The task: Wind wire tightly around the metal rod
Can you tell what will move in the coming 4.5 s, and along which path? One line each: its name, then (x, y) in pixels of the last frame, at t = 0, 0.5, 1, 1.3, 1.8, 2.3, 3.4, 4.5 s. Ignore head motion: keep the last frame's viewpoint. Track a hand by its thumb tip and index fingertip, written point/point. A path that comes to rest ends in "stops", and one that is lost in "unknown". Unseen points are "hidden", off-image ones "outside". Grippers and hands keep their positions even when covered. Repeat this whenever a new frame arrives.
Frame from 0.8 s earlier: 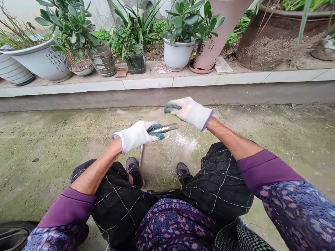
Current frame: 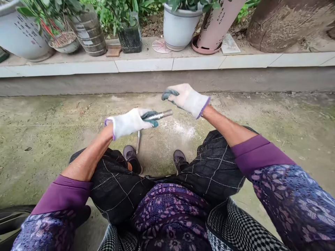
wire-wrapped rod: (142, 111) (137, 106) (131, 97) (130, 91) (127, 86) (130, 104) (126, 118) (134, 140)
thin silver wire: (155, 101) (149, 96) (149, 91) (152, 84) (154, 84) (149, 100) (146, 110) hidden
right hand: (167, 98)/(162, 101) (156, 106)/(155, 109) (165, 102)/(161, 105) (166, 99)/(165, 102) (169, 101)/(169, 107) (166, 118)/(164, 122) (161, 110)/(159, 112) (145, 133)/(142, 131)

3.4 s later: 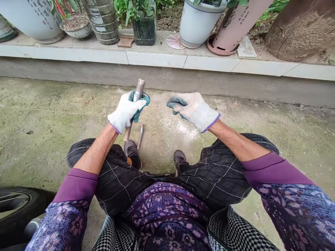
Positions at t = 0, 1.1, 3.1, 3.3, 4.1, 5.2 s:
wire-wrapped rod: (134, 109) (139, 133) hidden (92, 126) (129, 115) (139, 104)
thin silver wire: (156, 104) hidden hidden (113, 128) hidden hidden
left hand: (150, 102)/(146, 100) (155, 123)/(151, 126) unknown
right hand: (171, 106)/(168, 108) (151, 128)/(148, 126) (147, 128)/(147, 128) (150, 123)/(150, 122) (156, 106)/(155, 104) (163, 92)/(168, 88)

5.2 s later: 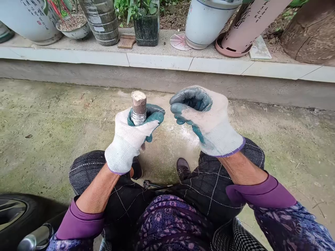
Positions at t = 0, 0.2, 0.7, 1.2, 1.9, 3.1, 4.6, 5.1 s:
wire-wrapped rod: (140, 121) (141, 122) (139, 122) (141, 125) (139, 125) (141, 126) (145, 141) (143, 139)
thin silver wire: hidden hidden hidden (164, 117) (163, 117) (160, 122) (157, 157) (156, 151)
left hand: (162, 116)/(158, 114) (163, 118)/(160, 115) (160, 118)/(157, 116) (162, 122)/(158, 123) (159, 121)/(156, 122) (154, 128)/(155, 125) (160, 137)/(159, 137) (159, 136)/(163, 136)
right hand: (169, 109)/(175, 104) (169, 110)/(174, 105) (168, 118)/(166, 107) (167, 121)/(162, 117) (168, 120)/(163, 119) (163, 129)/(164, 132) (170, 132)/(169, 132) (166, 130)/(176, 137)

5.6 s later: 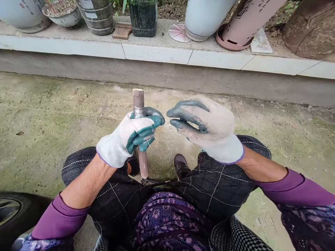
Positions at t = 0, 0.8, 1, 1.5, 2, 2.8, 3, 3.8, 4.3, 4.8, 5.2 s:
wire-wrapped rod: (141, 132) (138, 122) (139, 122) (146, 128) (134, 127) (143, 140) (145, 142) (151, 150) (152, 148) (150, 144) (150, 139)
thin silver wire: (152, 141) (163, 117) (161, 115) (156, 126) (150, 138) (153, 155) (155, 157) (161, 168) (161, 168) (162, 157) (165, 151)
left hand: (159, 125)/(154, 125) (160, 121)/(155, 119) (159, 121)/(156, 118) (157, 127)/(156, 123) (156, 124)/(154, 121) (162, 139)/(158, 136) (165, 141)/(163, 137) (173, 148)/(166, 145) (174, 148)/(165, 142) (172, 140)/(161, 136) (172, 135)/(165, 130)
right hand: (173, 122)/(167, 116) (167, 116)/(161, 111) (167, 117)/(163, 116) (166, 122)/(166, 121) (168, 114)/(167, 112) (167, 133)/(160, 130) (170, 137)/(163, 134) (179, 152)/(173, 148) (175, 148)/(174, 143) (175, 135)/(167, 132) (174, 131)/(167, 127)

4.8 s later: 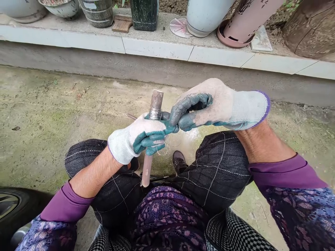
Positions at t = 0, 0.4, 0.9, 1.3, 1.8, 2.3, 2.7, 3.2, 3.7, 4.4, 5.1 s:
wire-wrapped rod: (151, 137) (151, 132) (147, 124) (144, 118) (144, 117) (143, 114) (146, 114) (148, 116) (140, 110) (133, 114) (132, 114)
thin silver wire: (163, 149) (166, 144) hidden hidden hidden (168, 101) (164, 103) (163, 101) (162, 99) (157, 105) hidden
left hand: (173, 133)/(162, 129) (173, 128)/(166, 123) (170, 119)/(162, 116) (169, 115)/(160, 114) (167, 112)/(159, 109) (168, 105)/(161, 107) (165, 110)/(157, 106) (155, 112)/(158, 107) (157, 109)/(153, 104) (152, 111)/(151, 106) (152, 113)/(151, 108)
right hand: (177, 127)/(168, 125) (176, 123)/(168, 121) (169, 118)/(166, 113) (169, 114)/(166, 112) (167, 106)/(162, 107) (174, 97)/(167, 96) (169, 107)/(166, 103) (171, 102)/(169, 102) (159, 108)/(169, 103) (166, 101)/(162, 106) (160, 114)/(164, 112)

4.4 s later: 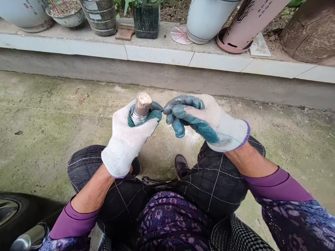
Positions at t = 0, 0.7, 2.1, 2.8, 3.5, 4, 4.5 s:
wire-wrapped rod: (138, 120) (138, 119) (142, 127) (130, 136) (142, 142) (146, 147) (142, 142)
thin silver wire: (162, 111) hidden hidden hidden hidden hidden (168, 136)
left hand: (156, 117)/(156, 112) (156, 118)/(156, 114) (159, 125)/(159, 121) (154, 134)/(159, 132) (162, 139)/(156, 137) (157, 141)/(163, 129) (162, 142)/(162, 140)
right hand: (172, 108)/(167, 112) (166, 120)/(169, 117) (170, 121)/(166, 123) (166, 134)/(169, 135) (172, 139)/(170, 143) (172, 136)/(170, 137) (173, 143)/(173, 146)

